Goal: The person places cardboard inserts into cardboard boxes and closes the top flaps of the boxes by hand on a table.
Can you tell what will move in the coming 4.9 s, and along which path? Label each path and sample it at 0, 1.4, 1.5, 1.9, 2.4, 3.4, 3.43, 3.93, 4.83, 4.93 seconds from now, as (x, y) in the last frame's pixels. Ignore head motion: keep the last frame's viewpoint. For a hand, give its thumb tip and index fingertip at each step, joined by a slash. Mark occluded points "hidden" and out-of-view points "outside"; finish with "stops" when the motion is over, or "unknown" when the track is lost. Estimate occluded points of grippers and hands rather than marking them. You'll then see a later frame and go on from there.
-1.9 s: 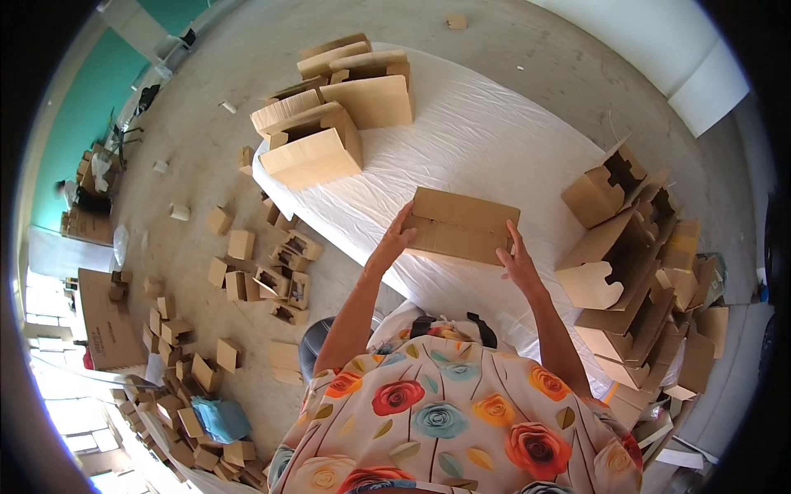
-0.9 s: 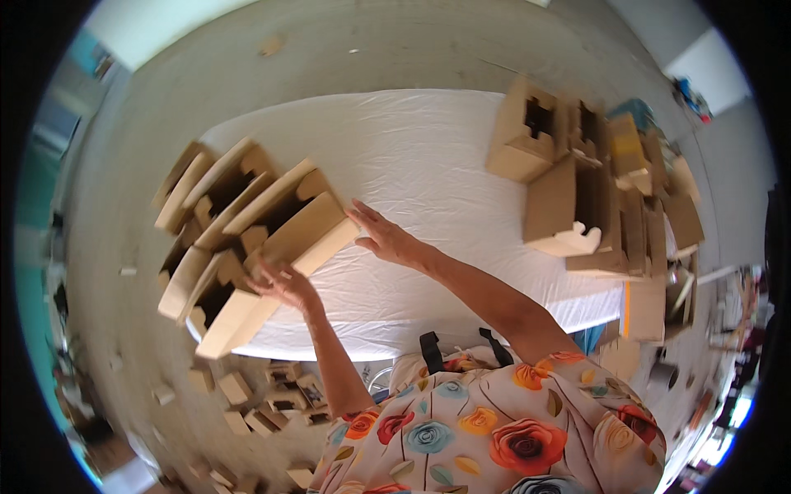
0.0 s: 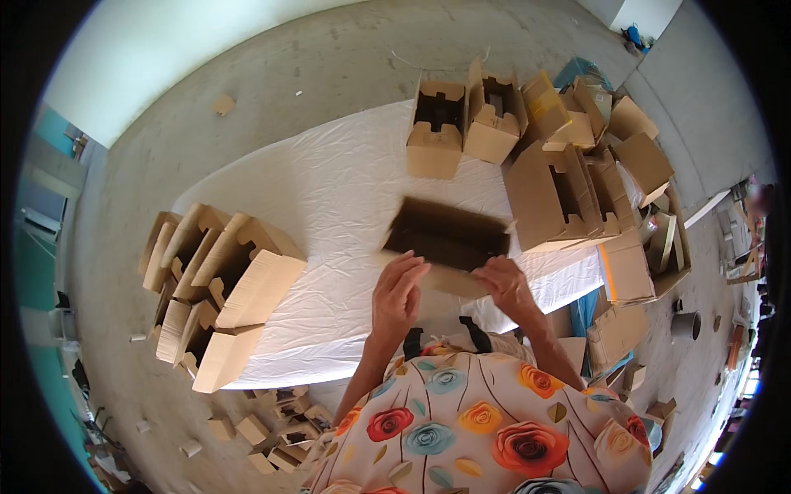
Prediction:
brown cardboard box: (447, 243) (373, 239) (371, 235) (371, 243) (385, 261) (372, 267) (373, 266) (377, 270) stops
brown cardboard box: (436, 128) (440, 129) (441, 130) (451, 159) stops
left hand: (412, 281)/(424, 266) (344, 290)/(330, 265) (344, 290)/(330, 264) (345, 298)/(332, 271) (351, 306)/(335, 274) (345, 314)/(304, 289) (342, 316)/(302, 293) (345, 328)/(339, 311) (329, 284)/(325, 273) (333, 286)/(335, 280)
right hand: (479, 280)/(478, 273) (449, 160)/(442, 143) (456, 160)/(449, 152) (464, 187)/(470, 187) (449, 172)/(451, 171) (417, 255)/(405, 223) (426, 252)/(415, 221) (441, 270)/(429, 245) (427, 251)/(428, 239) (427, 251)/(426, 246)

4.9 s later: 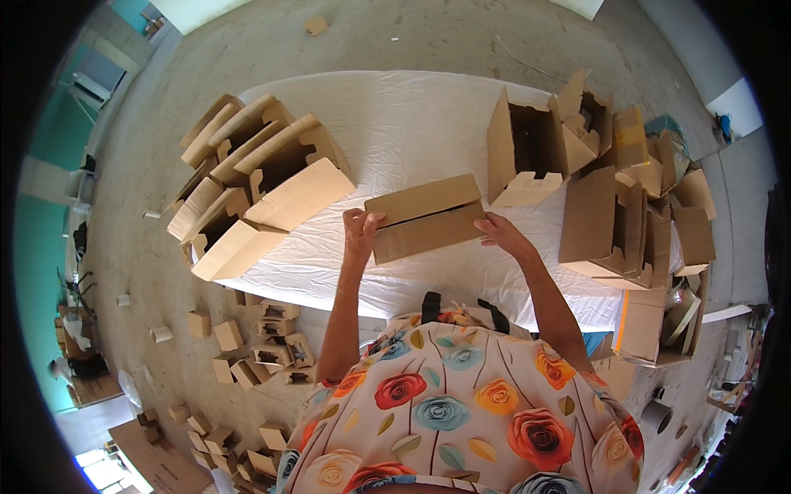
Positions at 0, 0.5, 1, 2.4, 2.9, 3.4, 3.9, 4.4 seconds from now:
brown cardboard box: (426, 219) (359, 235) (314, 227) (302, 228) stops
brown cardboard box: (528, 149) (528, 149) (528, 149) (494, 218) (491, 222) (502, 216) (485, 226) (490, 227)
cream rectangular insert: hidden hidden hidden hidden hidden (620, 208) (508, 205) (483, 243)
left hand: (376, 217)/(379, 213) (318, 252)/(314, 243) (283, 253)/(274, 246) (472, 218)/(464, 206) (469, 221)/(463, 176) (454, 195)/(449, 189) (434, 220)/(432, 205) (434, 239)/(433, 213)
right hand: (476, 220)/(475, 217) (404, 238)/(406, 231) (370, 240)/(365, 212) (615, 240)/(613, 233) (577, 221)/(577, 218) (615, 226)/(626, 215) (545, 243)/(561, 203) (562, 273)/(564, 246)

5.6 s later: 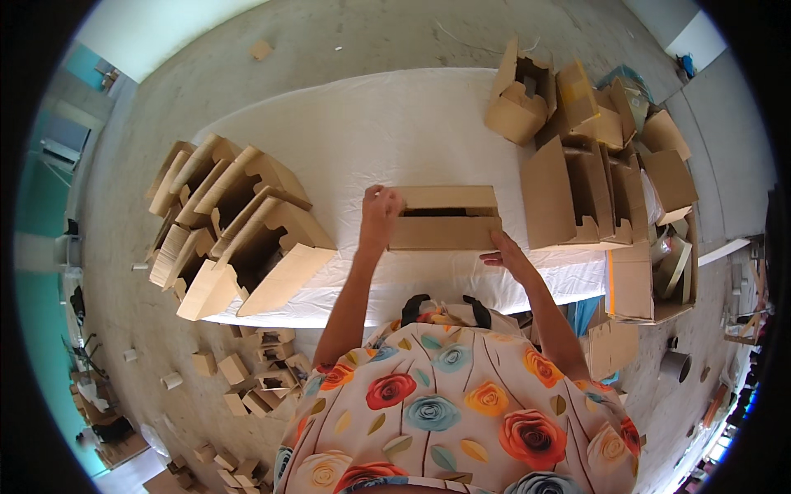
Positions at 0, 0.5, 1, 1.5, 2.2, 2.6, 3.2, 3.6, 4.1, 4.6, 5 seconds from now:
brown cardboard box: (442, 217) (381, 169) (295, 132) stops
brown cardboard box: (520, 95) (520, 95) (520, 95) (523, 92) (490, 125) stops
brown cardboard box: (562, 194) (562, 194) (562, 194) (562, 194) (569, 202) (502, 238) (452, 230) (446, 220) (438, 208) (434, 210) (428, 218)
pale grey rectangular insert: hidden hidden hidden (508, 131) (508, 131) (508, 131) (508, 131) (508, 131) (500, 122) (494, 117) (535, 108)
left hand: (399, 200)/(396, 194) (361, 160)/(356, 148) (336, 146)/(325, 122) (333, 145)/(322, 115) (449, 241)/(458, 224) (459, 265)/(455, 226) (399, 229)/(377, 195) (384, 237)/(372, 214) (419, 255)/(382, 218) (418, 255)/(390, 215) (389, 267)/(380, 221)
right hand: (495, 232)/(489, 233) (422, 193)/(421, 189) (357, 147)/(362, 126) (512, 130)/(518, 106) (566, 224)/(578, 213) (468, 223)/(464, 221) (407, 268)/(408, 265) (510, 200)/(513, 191) (493, 130)/(504, 127) (495, 119)/(502, 115) (545, 139)/(560, 105)

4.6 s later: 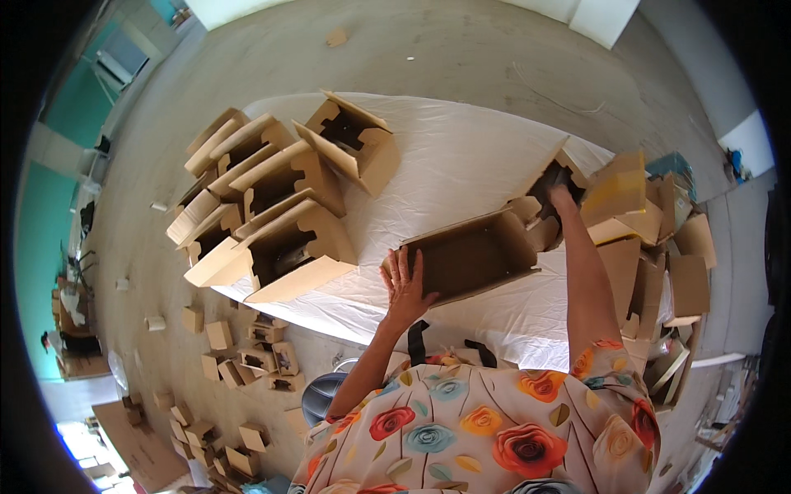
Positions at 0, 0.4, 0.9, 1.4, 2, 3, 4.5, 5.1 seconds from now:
brown cardboard box: (550, 191) (550, 191) (550, 191) (550, 191) (550, 191) (544, 194) (544, 300) (572, 317)
brown cardboard box: (470, 257) (462, 262) (457, 272) (459, 275) (458, 272) (394, 226) (413, 239) (413, 239)
pale grey rectangular insert: (555, 180) (602, 205) (442, 308) (442, 308) (442, 308) hidden hidden hidden
left hand: (440, 294)/(427, 248) (409, 295)/(416, 252) (396, 288)/(409, 255) (400, 310)/(403, 278) (420, 266)/(412, 235) (403, 244)/(405, 218) (485, 309)/(510, 264) (509, 324)/(489, 281)
right hand: (555, 182)/(563, 179) (598, 231)/(623, 202) (507, 303)/(517, 277) (507, 318)/(522, 290) (507, 288)/(524, 281) (516, 218)/(533, 199) (545, 338)/(559, 325) (607, 268)/(617, 261)

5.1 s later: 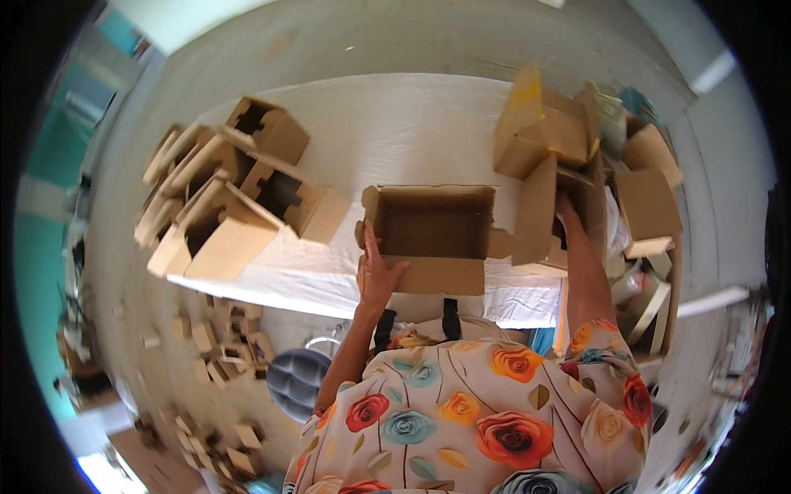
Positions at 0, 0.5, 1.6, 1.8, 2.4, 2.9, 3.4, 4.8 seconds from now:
brown cardboard box: (430, 235) (418, 242) (414, 241) (416, 238) (419, 239) (414, 228) (415, 225) (305, 158)
cream rectangular insert: hidden (545, 186) (414, 241) (414, 241) (414, 241) (414, 241) hidden hidden
left hand: (397, 268)/(356, 230) (396, 272)/(352, 237) (387, 274)/(363, 254) (379, 273)/(351, 255) (380, 270)/(380, 255) (367, 262)/(359, 245) (372, 262)/(357, 242) (348, 246)/(349, 228)
right hand: (525, 199)/(536, 189) (532, 197)/(556, 177) (496, 246)/(511, 216) (483, 246)/(495, 215) (477, 261)/(463, 234) (465, 244)/(478, 206) (455, 231)/(481, 184) (342, 176)/(350, 149)

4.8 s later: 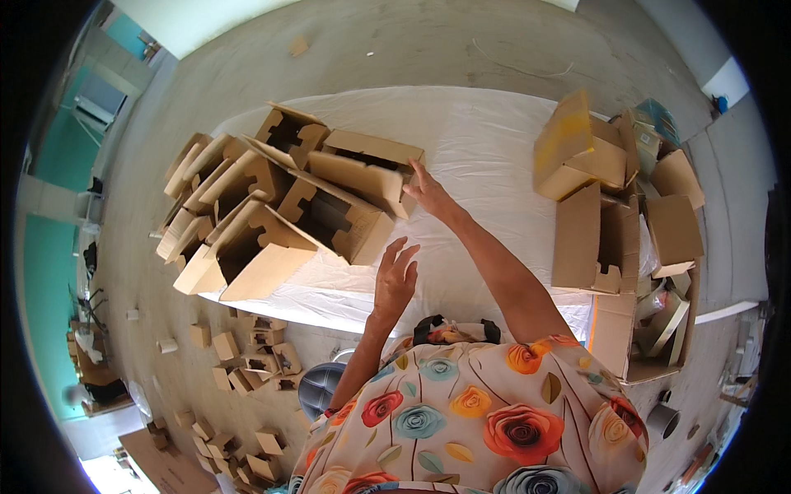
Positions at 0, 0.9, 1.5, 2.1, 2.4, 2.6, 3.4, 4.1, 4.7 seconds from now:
brown cardboard box: (595, 240) (508, 242) (491, 267) (494, 263) (495, 263) (495, 264) (494, 265) (485, 255) (500, 257)
cardboard box with yellow tape: (577, 151) (577, 151) (577, 151) (580, 156) (590, 169) (591, 178) (587, 187) stops
cream rectangular insert: hidden hidden hidden hidden (623, 184) (623, 184) (611, 215) (599, 240) (499, 267)
left hand: (413, 266)/(417, 248) (504, 281)/(523, 269) (461, 282)/(452, 238) (459, 270)/(444, 229) (459, 268)/(445, 230) (459, 268)/(445, 230) (452, 269)/(442, 235) (425, 256)/(433, 232) (425, 252)/(433, 228)
right hand: (406, 189)/(414, 161) (539, 288)/(533, 278) (558, 241)/(565, 228) (587, 163)/(590, 128) (598, 188)/(604, 181) (589, 217)/(593, 211) (579, 178)/(572, 160) (556, 284)/(565, 229) (535, 292)/(535, 246)

